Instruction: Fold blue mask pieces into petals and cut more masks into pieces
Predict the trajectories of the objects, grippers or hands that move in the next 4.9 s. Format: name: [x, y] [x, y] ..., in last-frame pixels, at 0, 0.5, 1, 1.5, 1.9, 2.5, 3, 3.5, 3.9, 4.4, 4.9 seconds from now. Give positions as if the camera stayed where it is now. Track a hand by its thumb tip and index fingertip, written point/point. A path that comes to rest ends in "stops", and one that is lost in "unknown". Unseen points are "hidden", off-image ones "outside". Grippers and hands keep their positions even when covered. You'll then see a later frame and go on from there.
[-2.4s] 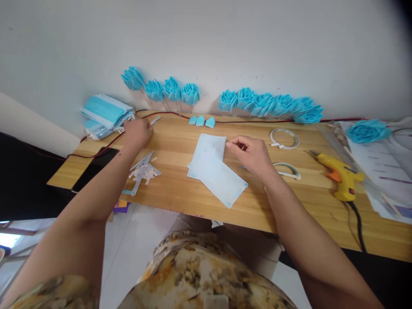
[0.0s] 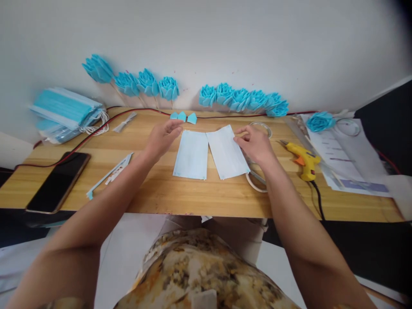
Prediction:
pale blue mask piece: [227, 152] [226, 159] [226, 159] [226, 159] [226, 159] [224, 156] [202, 154] [200, 169] stops
pale blue mask piece: [192, 154] [191, 155] [178, 146] [209, 117] [207, 141] [157, 114] [150, 111] [188, 128] [197, 136] [197, 140] [196, 141]
left hand: [181, 130]/[184, 124] [175, 133]/[177, 122] [182, 139]/[185, 134] [170, 127]/[169, 118] [207, 145]/[204, 134] [167, 116]/[159, 113] [161, 111]/[156, 110] [196, 133]/[193, 135] [205, 151]/[201, 145] [207, 148]/[200, 149] [205, 147]/[197, 148]
right hand: [235, 140]/[235, 136] [192, 139]/[195, 132] [197, 126]/[203, 132] [232, 112]/[231, 120] [212, 117]/[208, 112] [232, 148]/[234, 148] [208, 143]/[214, 148] [199, 135]/[206, 147] [204, 136]/[211, 146] [208, 132]/[213, 146] [222, 133]/[222, 147]

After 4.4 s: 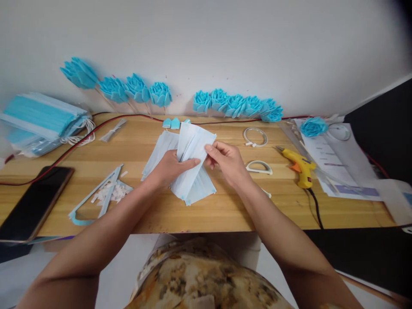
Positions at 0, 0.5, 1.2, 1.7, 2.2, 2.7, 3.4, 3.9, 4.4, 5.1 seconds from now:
pale blue mask piece: [192, 158] [189, 155] [182, 152] [177, 147] [186, 153] [187, 154] [186, 152] [186, 152] [181, 149] [188, 167]
white-handled scissors: [256, 169] [256, 169] [245, 176] [228, 154] [222, 161] [220, 161] [221, 162] [222, 163] [234, 156] [237, 158]
left hand: [203, 160]/[196, 160] [200, 159]/[193, 159] [196, 151]/[188, 155] [192, 147]/[184, 152] [198, 157]/[188, 160] [198, 159]/[190, 160] [198, 158]/[189, 160] [197, 158]/[188, 159] [194, 150]/[188, 150] [170, 131]/[152, 109]
right hand: [204, 145]/[209, 158] [219, 144]/[219, 158] [252, 182]/[243, 170] [220, 165]/[214, 155] [213, 170]/[210, 166] [213, 170]/[206, 165] [213, 172]/[205, 162] [217, 174]/[206, 163] [234, 153]/[233, 143] [192, 157]/[194, 162]

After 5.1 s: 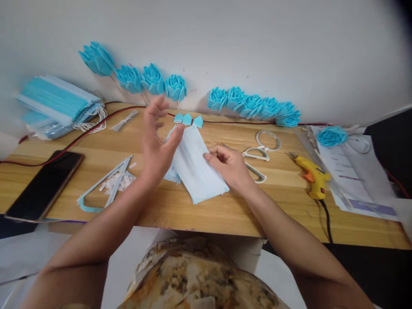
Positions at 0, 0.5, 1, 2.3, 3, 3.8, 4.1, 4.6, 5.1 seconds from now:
pale blue mask piece: [198, 165] [204, 169] [205, 172] [199, 170] [201, 177] [208, 167] [226, 156] [221, 150] [215, 181]
thin white nose wire: hidden hidden [205, 148] [172, 121] [133, 115] hidden hidden hidden hidden
left hand: [186, 126]/[170, 102] [203, 144]/[199, 142] [209, 152]/[201, 153] [179, 124]/[175, 132] [132, 120]/[129, 120] [185, 121]/[182, 110] [194, 144]/[181, 126] [194, 141]/[193, 124] [165, 139]/[160, 139]
right hand: [204, 156]/[205, 160] [209, 154]/[209, 159] [208, 156]/[208, 161] [202, 159]/[206, 165] [201, 160]/[205, 167] [209, 150]/[209, 157] [230, 138]/[226, 150] [235, 135]/[229, 142] [210, 158]/[205, 154]

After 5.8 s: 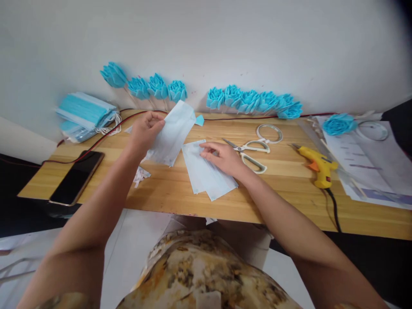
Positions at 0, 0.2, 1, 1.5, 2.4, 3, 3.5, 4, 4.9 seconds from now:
pale blue mask piece: [171, 131] [192, 135] [196, 149] [216, 148] [218, 136] [223, 127] [217, 132] [213, 134] [206, 140]
left hand: [165, 122]/[163, 122] [184, 124]/[180, 124] [188, 136]/[185, 132] [183, 123]/[183, 118] [199, 132]/[211, 135] [217, 139]/[207, 117] [218, 142]/[214, 134] [216, 143]/[210, 130] [196, 134]/[195, 130]
right hand: [200, 154]/[198, 148] [207, 146]/[201, 135] [212, 140]/[214, 142] [229, 124]/[229, 126] [240, 119]/[240, 123] [242, 118]/[233, 130] [226, 126]/[225, 141] [225, 129]/[221, 144] [219, 132]/[221, 143]

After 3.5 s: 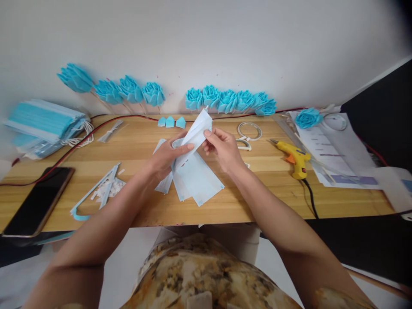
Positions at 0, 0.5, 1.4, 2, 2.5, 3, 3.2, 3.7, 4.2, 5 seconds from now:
pale blue mask piece: [195, 136] [192, 138] [186, 145] [186, 152] [179, 141] [175, 135] [174, 133] [182, 140] stops
white-handled scissors: [241, 147] [241, 147] [241, 147] [241, 147] [241, 147] [225, 151] [239, 147] [216, 157] stops
left hand: [197, 146]/[194, 137] [195, 147]/[189, 133] [175, 139]/[174, 135] [197, 150]/[193, 154] [188, 143]/[181, 145] [185, 137]/[179, 141] [184, 137]/[177, 139] [192, 145]/[187, 147] [194, 147]/[189, 148] [193, 148]/[188, 150]
right hand: [203, 129]/[205, 144] [203, 132]/[201, 147] [198, 135]/[202, 146] [203, 133]/[201, 151] [212, 133]/[213, 143] [233, 156]/[228, 144] [226, 158]/[224, 142] [207, 167]/[202, 160] stops

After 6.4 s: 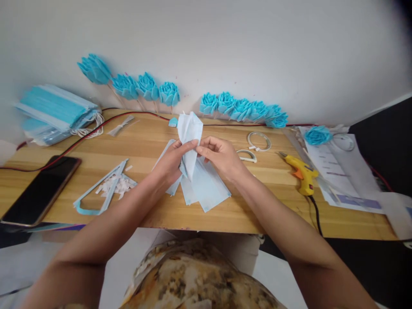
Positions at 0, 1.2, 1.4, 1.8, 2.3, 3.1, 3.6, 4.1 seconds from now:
pale blue mask piece: [189, 140] [201, 163] [202, 165] [204, 171] [204, 172] [200, 165] [201, 166] [202, 162]
thin white nose wire: hidden hidden hidden [201, 147] [201, 149] [186, 135] [149, 128] [124, 124]
left hand: [201, 142]/[197, 145] [196, 139]/[195, 136] [201, 144]/[196, 145] [206, 150]/[198, 152] [207, 151]/[197, 151] [190, 134]/[186, 134] [182, 131]/[178, 136] [117, 130]/[113, 132]
right hand: [194, 148]/[197, 151] [203, 151]/[205, 156] [204, 150]/[206, 156] [203, 152]/[205, 158] [202, 153]/[203, 157] [203, 152]/[207, 158] [202, 152]/[205, 157] [207, 149]/[209, 154]

